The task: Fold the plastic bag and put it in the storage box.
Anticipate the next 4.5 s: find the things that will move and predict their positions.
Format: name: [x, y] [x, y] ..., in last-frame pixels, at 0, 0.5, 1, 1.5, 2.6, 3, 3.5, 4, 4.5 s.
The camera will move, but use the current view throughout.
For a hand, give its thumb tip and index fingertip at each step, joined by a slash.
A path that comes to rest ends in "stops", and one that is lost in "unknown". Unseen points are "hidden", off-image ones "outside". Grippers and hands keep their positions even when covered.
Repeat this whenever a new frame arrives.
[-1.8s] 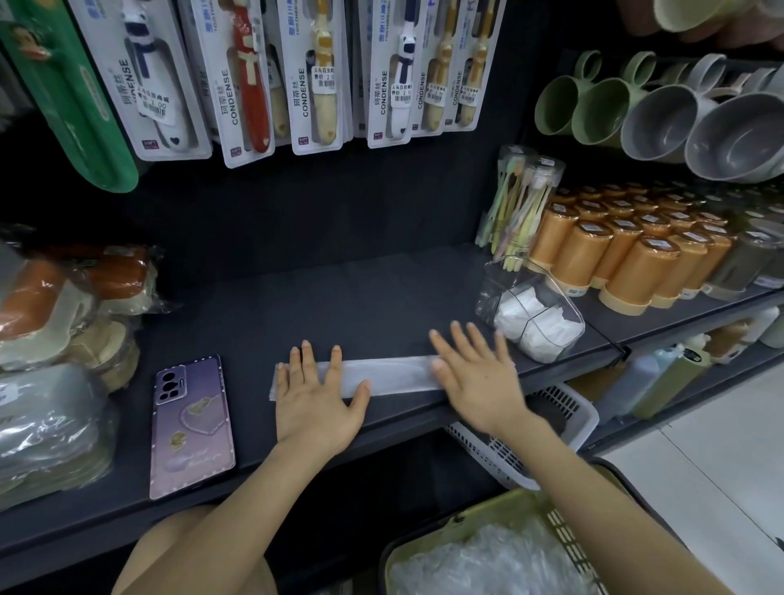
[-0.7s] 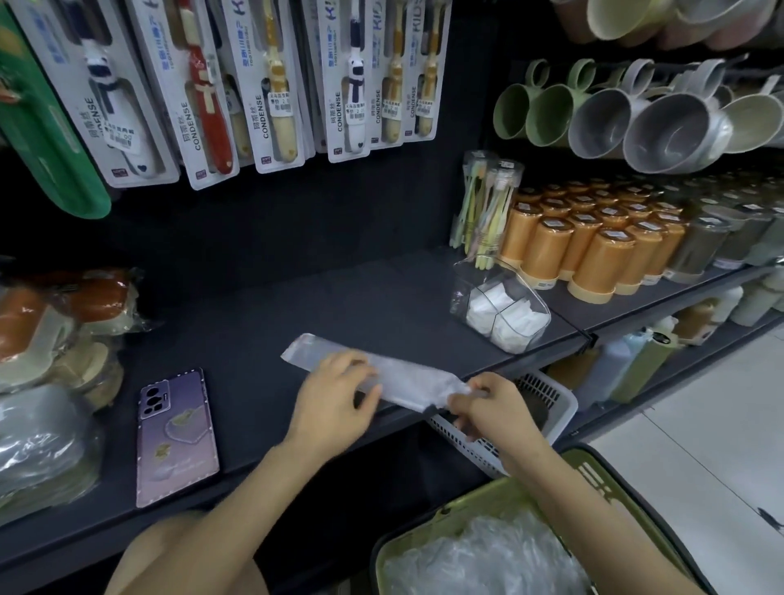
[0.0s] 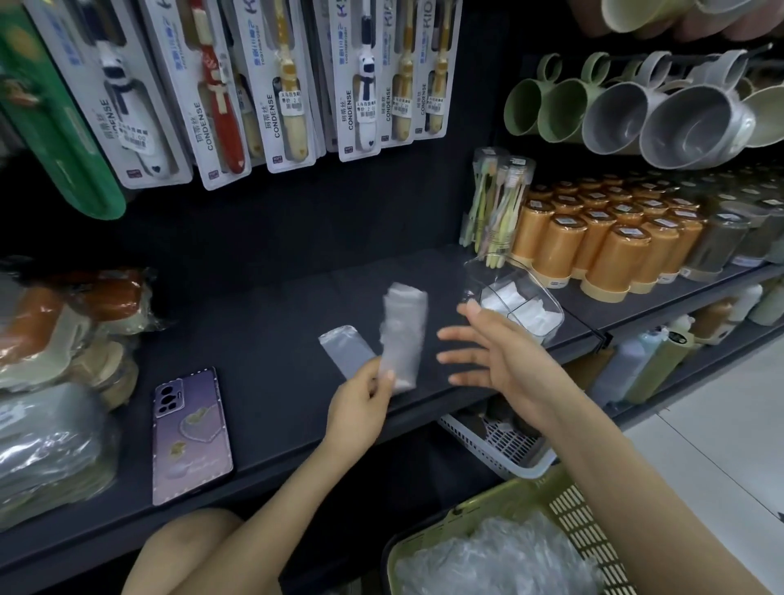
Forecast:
translucent plastic bag: [394, 350] [381, 345] [380, 361] [367, 374] [345, 384] [343, 391] [343, 390] [371, 393] [363, 393]
left hand: [390, 368]/[398, 359] [387, 371]/[376, 337] [389, 389]/[375, 344] [348, 365]/[342, 350] [315, 346]/[317, 338] [305, 363]/[311, 355] [307, 358]/[302, 350] [355, 381]/[355, 352] [343, 382]/[348, 350]
right hand: [460, 306]/[448, 314] [396, 363]/[394, 361] [399, 380]/[397, 378] [388, 395]/[391, 393] [361, 379]/[350, 379] [349, 393]/[353, 376] [382, 404]/[374, 391] [403, 407]/[381, 373] [380, 413]/[387, 390]

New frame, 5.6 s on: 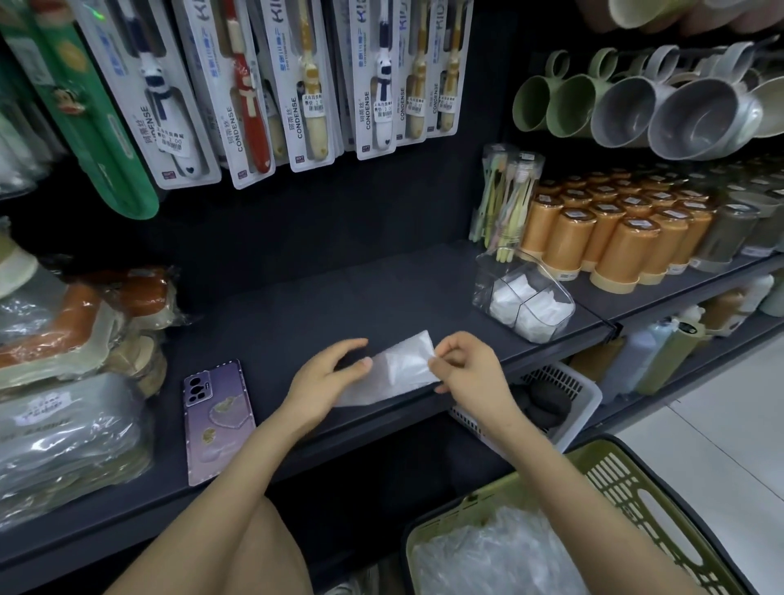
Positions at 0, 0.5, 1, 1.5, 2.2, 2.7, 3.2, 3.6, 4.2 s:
translucent plastic bag: [392, 371] [410, 367] [421, 368] [447, 373] [535, 299] [511, 294] [489, 331] [493, 338] [511, 340]
clear plastic storage box: [523, 297] [523, 297] [523, 297] [523, 297] [521, 297] [518, 303] [486, 318] [484, 327] [507, 332]
left hand: [377, 360]/[373, 340] [407, 372]/[414, 367] [416, 371]/[423, 360] [448, 371]/[453, 354] [489, 262]/[474, 252] [491, 284]/[484, 264] [476, 333]/[456, 291] [471, 346]/[454, 300] [493, 341]/[469, 297]
right hand: [434, 362]/[437, 361] [435, 328]/[438, 311] [431, 362]/[421, 353] [472, 349]/[458, 342] [558, 286]/[555, 295] [535, 279]/[528, 281] [510, 315]/[515, 309] [491, 332]/[505, 327] [517, 328]/[535, 324]

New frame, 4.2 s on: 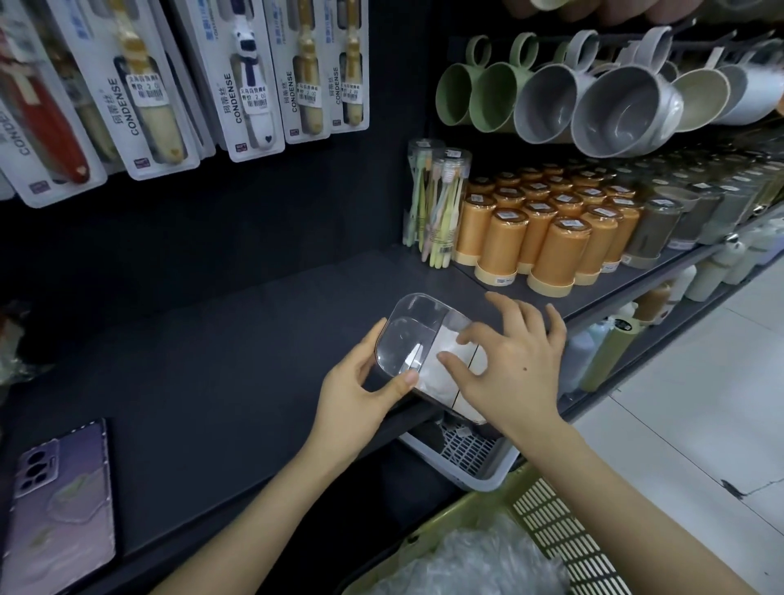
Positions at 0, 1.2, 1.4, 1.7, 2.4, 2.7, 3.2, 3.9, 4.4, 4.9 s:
translucent plastic bag: [443, 362] [453, 308] stops
translucent plastic bag: hidden hidden hidden hidden [436, 562] [450, 554] outside outside outside [369, 542]
clear plastic storage box: [436, 356] [459, 304] stops
left hand: [414, 374]/[387, 321] [412, 331]/[383, 303] [371, 437]/[348, 391] [347, 447]/[338, 404] [379, 492]/[371, 476] [403, 533]/[398, 492] [314, 457]/[305, 440] outside/[410, 549] [293, 513]/[327, 490] [272, 432]/[278, 454]
right hand: [444, 354]/[464, 346] [497, 533]/[511, 520] [473, 587]/[496, 565] outside [457, 539]/[507, 582] [458, 494]/[497, 543] [534, 476]/[573, 540] [466, 584]/[451, 428] [437, 563]/[439, 545] [465, 460]/[472, 475]

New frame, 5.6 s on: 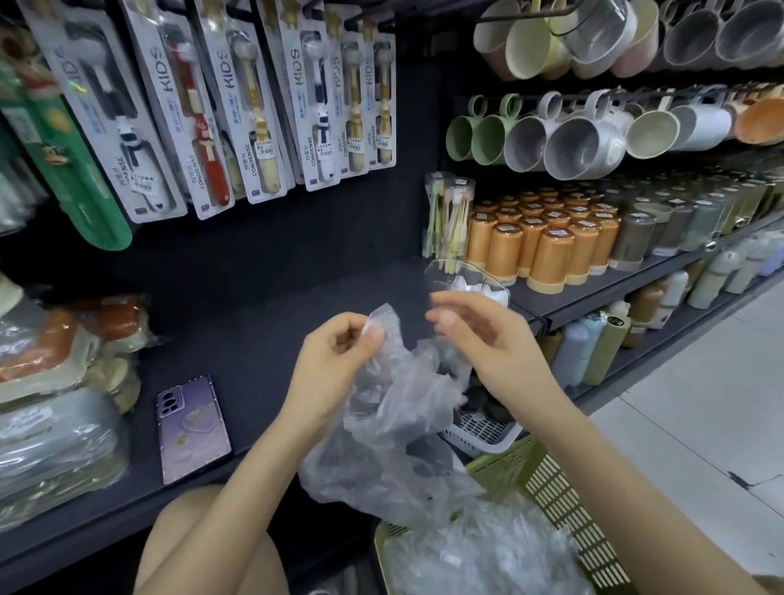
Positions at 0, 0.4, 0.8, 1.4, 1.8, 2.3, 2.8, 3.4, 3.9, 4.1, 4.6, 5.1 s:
translucent plastic bag: [390, 423] [386, 413] [349, 397] [345, 388] [339, 386] [340, 371] [341, 331] [347, 341] stops
left hand: [381, 326]/[382, 338] [360, 332]/[360, 340] [268, 315]/[263, 323] [256, 307]/[254, 313] [250, 307]/[248, 312] [250, 290]/[256, 300] [279, 286]/[283, 296] [290, 369]/[296, 384] [271, 367]/[279, 375] [245, 365]/[256, 375] [242, 376]/[250, 363] [261, 385]/[268, 377]
right hand: [439, 314]/[427, 299] [418, 350]/[424, 326] [486, 359]/[469, 340] [473, 375]/[478, 379] [488, 348]/[509, 375] [467, 301]/[476, 298] [386, 344]/[395, 338] [397, 346]/[402, 367] [397, 350]/[401, 358] [409, 355]/[409, 339] [455, 337]/[462, 343] [443, 341]/[446, 345]

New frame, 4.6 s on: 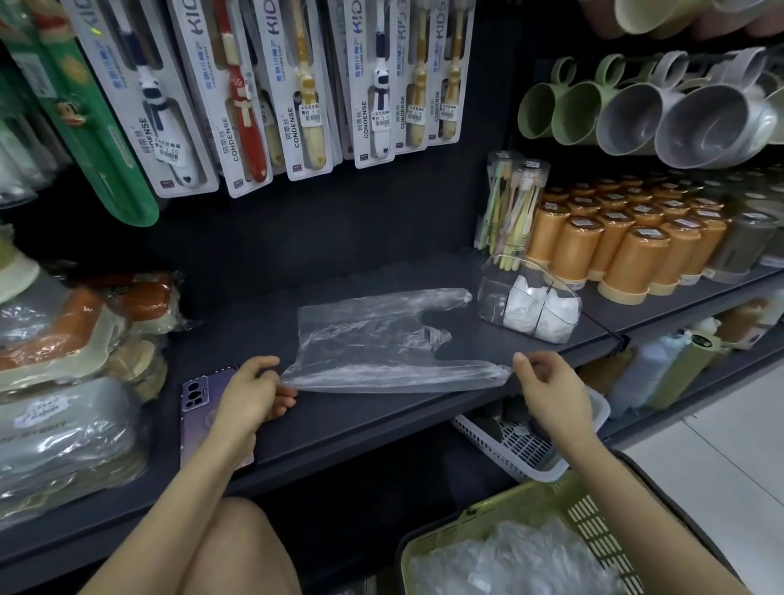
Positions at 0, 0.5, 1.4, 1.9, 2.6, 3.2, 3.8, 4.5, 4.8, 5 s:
translucent plastic bag: [380, 343] [384, 343] [375, 359] [383, 361] [379, 363] [371, 368] [366, 366] [363, 362] [367, 361] [370, 362]
left hand: [270, 373]/[280, 358] [290, 384]/[299, 375] [319, 402]/[313, 366] [307, 427]/[305, 421] [299, 374]/[304, 347] [326, 387]/[316, 353] [253, 339]/[313, 371] [297, 378]/[281, 345] [332, 364]/[317, 336] [337, 370]/[313, 340]
right hand: [515, 352]/[521, 358] [499, 355]/[502, 359] [396, 399]/[398, 396] [306, 339]/[302, 320] [317, 369]/[326, 345] [398, 435]/[396, 396] [379, 355]/[392, 370] [352, 343]/[359, 348] [351, 343]/[358, 348] [357, 341]/[366, 345]

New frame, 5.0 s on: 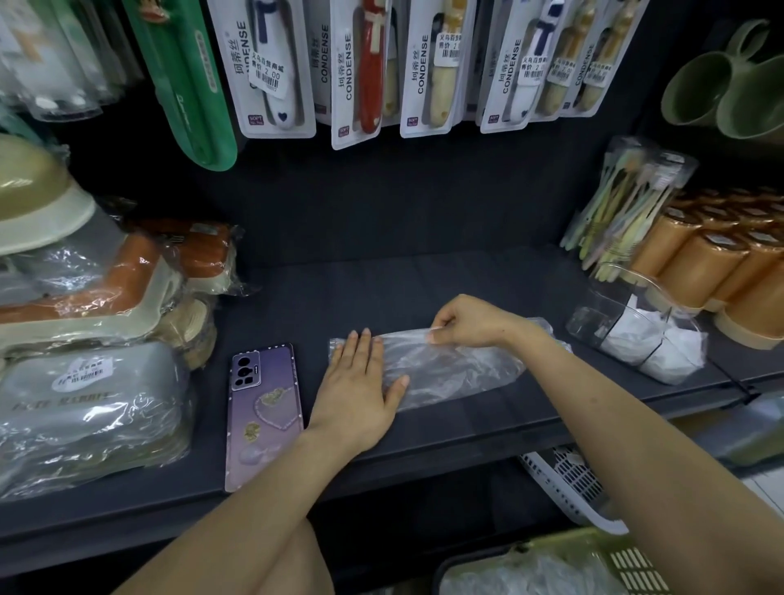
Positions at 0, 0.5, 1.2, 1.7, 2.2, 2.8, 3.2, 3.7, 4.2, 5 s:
translucent plastic bag: [439, 366] [428, 361] [429, 364] [443, 362] [474, 393] [469, 381] [468, 382] [475, 385] [484, 390] [497, 420]
left hand: [403, 371]/[376, 328] [418, 379]/[384, 329] [415, 381]/[389, 332] [416, 377]/[383, 322] [412, 411]/[414, 396] [390, 360]/[384, 376] [402, 351]/[391, 334] [449, 381]/[427, 335] [451, 384]/[431, 335] [485, 407]/[462, 374]
right hand: [425, 338]/[433, 343] [422, 346]/[420, 329] [441, 377]/[427, 344] [495, 382]/[496, 389] [528, 409]/[526, 424] [501, 374]/[518, 389] [507, 373]/[521, 395] [519, 355]/[508, 340] [580, 414]/[556, 370] [591, 473]/[598, 460]

